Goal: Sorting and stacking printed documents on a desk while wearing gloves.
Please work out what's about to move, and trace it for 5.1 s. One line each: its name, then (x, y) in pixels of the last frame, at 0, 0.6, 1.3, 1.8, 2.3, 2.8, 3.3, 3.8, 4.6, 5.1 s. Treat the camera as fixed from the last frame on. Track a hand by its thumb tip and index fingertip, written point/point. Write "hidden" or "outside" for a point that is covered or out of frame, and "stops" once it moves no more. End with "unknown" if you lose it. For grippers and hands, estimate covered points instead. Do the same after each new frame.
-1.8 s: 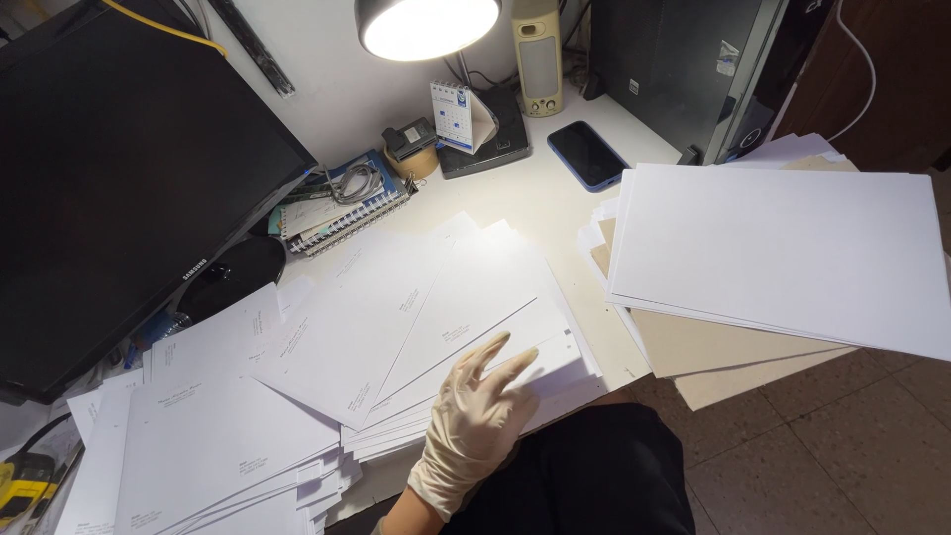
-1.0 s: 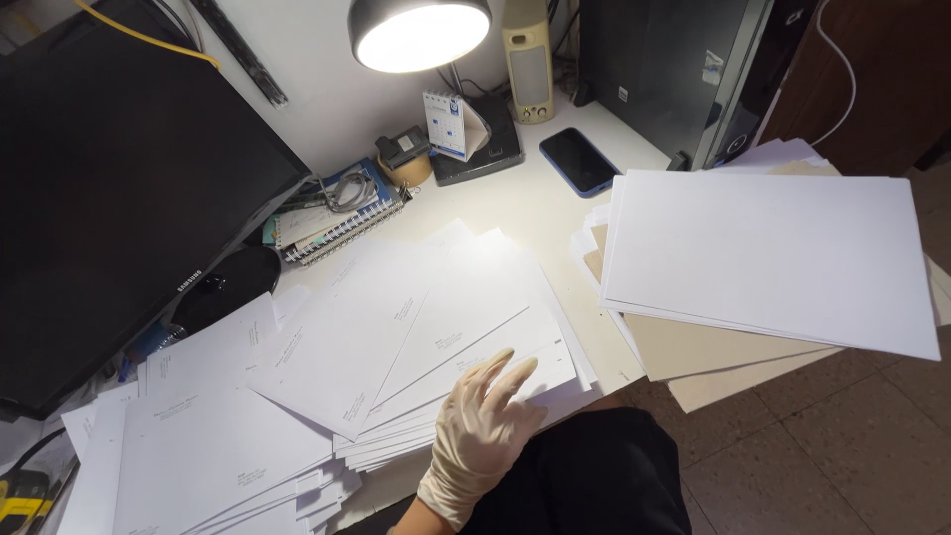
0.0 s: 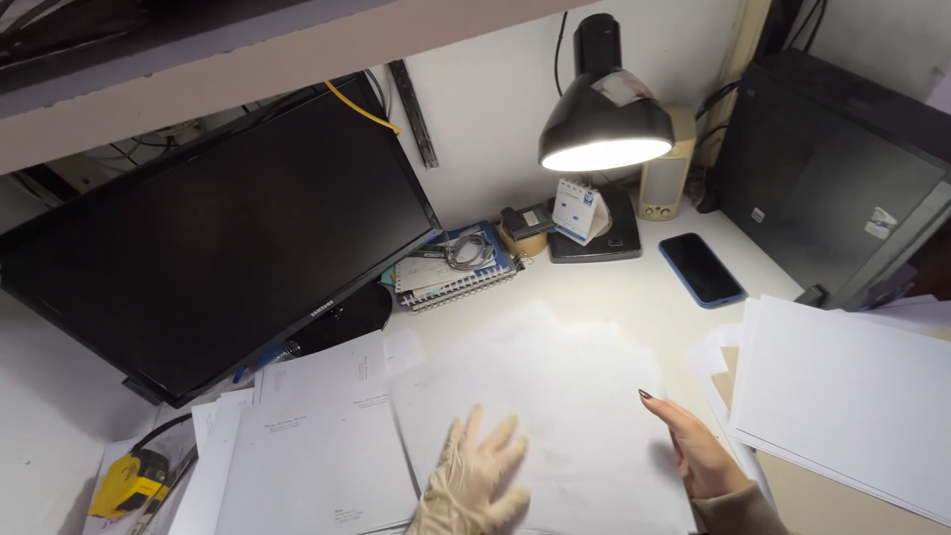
batch of printed white sheets: (535, 424) (579, 417) (615, 354) (316, 469) (361, 430) stops
batch of printed white sheets: hidden (578, 451) (578, 451) (578, 451) (578, 451) (564, 445) (545, 440) (547, 432) stops
left hand: (526, 494)/(522, 433) (459, 431)/(439, 370) (440, 495)/(428, 423) (230, 508)/(228, 476) outside/(624, 450) (614, 450)/(619, 409) (688, 530)/(636, 512) (675, 477)/(664, 440) (655, 473)/(640, 448) (673, 512)/(628, 508)
right hand: (642, 403)/(633, 397) (676, 435)/(681, 403) (674, 431)/(694, 436) unknown

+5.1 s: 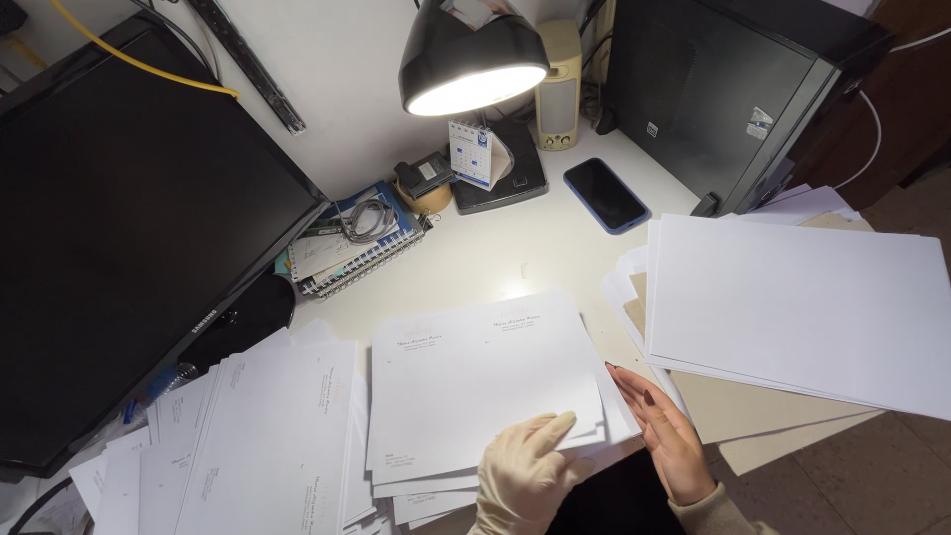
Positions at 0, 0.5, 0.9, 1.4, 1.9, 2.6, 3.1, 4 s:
batch of printed white sheets: (481, 386) (482, 384) (477, 394) (478, 399) (469, 399) stops
left hand: (595, 455)/(557, 455) (581, 456)/(581, 421) (582, 443)/(580, 422) (612, 481)/(575, 462) (546, 425)/(571, 386) (584, 435)/(586, 436) (583, 438)/(576, 422) (571, 439)/(562, 403)
right hand: (645, 397)/(619, 370) (651, 400)/(622, 372) (647, 398)/(618, 372) (647, 399)/(616, 372) (647, 400)/(618, 372) (646, 399)/(616, 372) (640, 403)/(616, 372) (617, 415)/(605, 386)

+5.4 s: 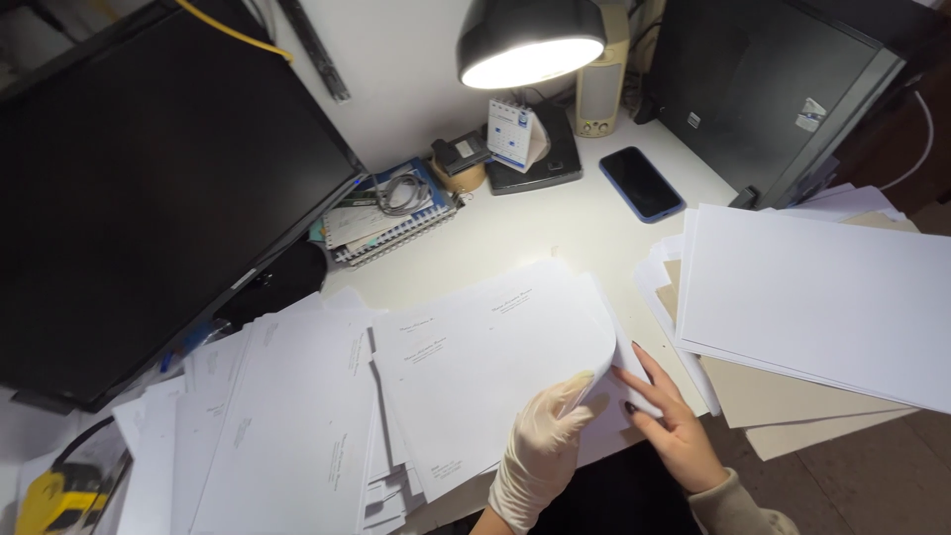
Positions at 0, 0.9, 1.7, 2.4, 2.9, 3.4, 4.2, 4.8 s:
batch of printed white sheets: (493, 369) (488, 382) (490, 378) (489, 386) (586, 394) (587, 386) (354, 383) (306, 407)
left hand: (595, 407)/(598, 377) (596, 423)/(583, 426) (567, 400)/(543, 351) (585, 423)/(592, 386) (492, 448)/(417, 376) (442, 408)/(440, 394) outside (398, 525)/(356, 445)
right hand: (634, 413)/(614, 369) (668, 392)/(645, 360) (659, 401)/(646, 357) (660, 404)/(635, 375) (669, 429)/(649, 402) (662, 393)/(661, 363) (431, 365)/(429, 343) (587, 423)/(585, 380)

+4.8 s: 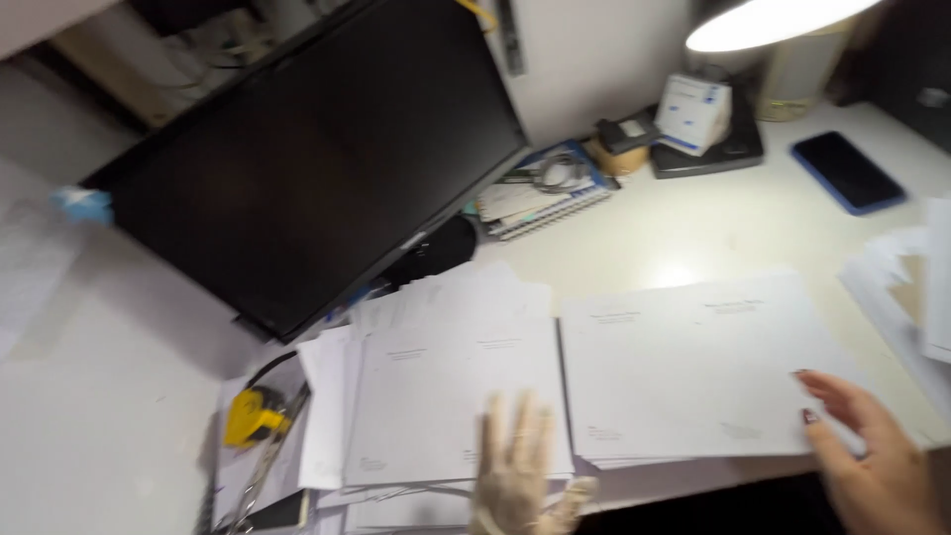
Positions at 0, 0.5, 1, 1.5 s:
stack of printed white sheets: (691, 372) (691, 372) (700, 359) (705, 348)
left hand: (595, 490)/(547, 403) (835, 328)/(766, 291) (847, 294)/(786, 264) (819, 269)/(763, 229)
right hand: (802, 424)/(796, 376) (837, 403)/(852, 361) (864, 370)/(850, 323) (874, 340)/(829, 302)

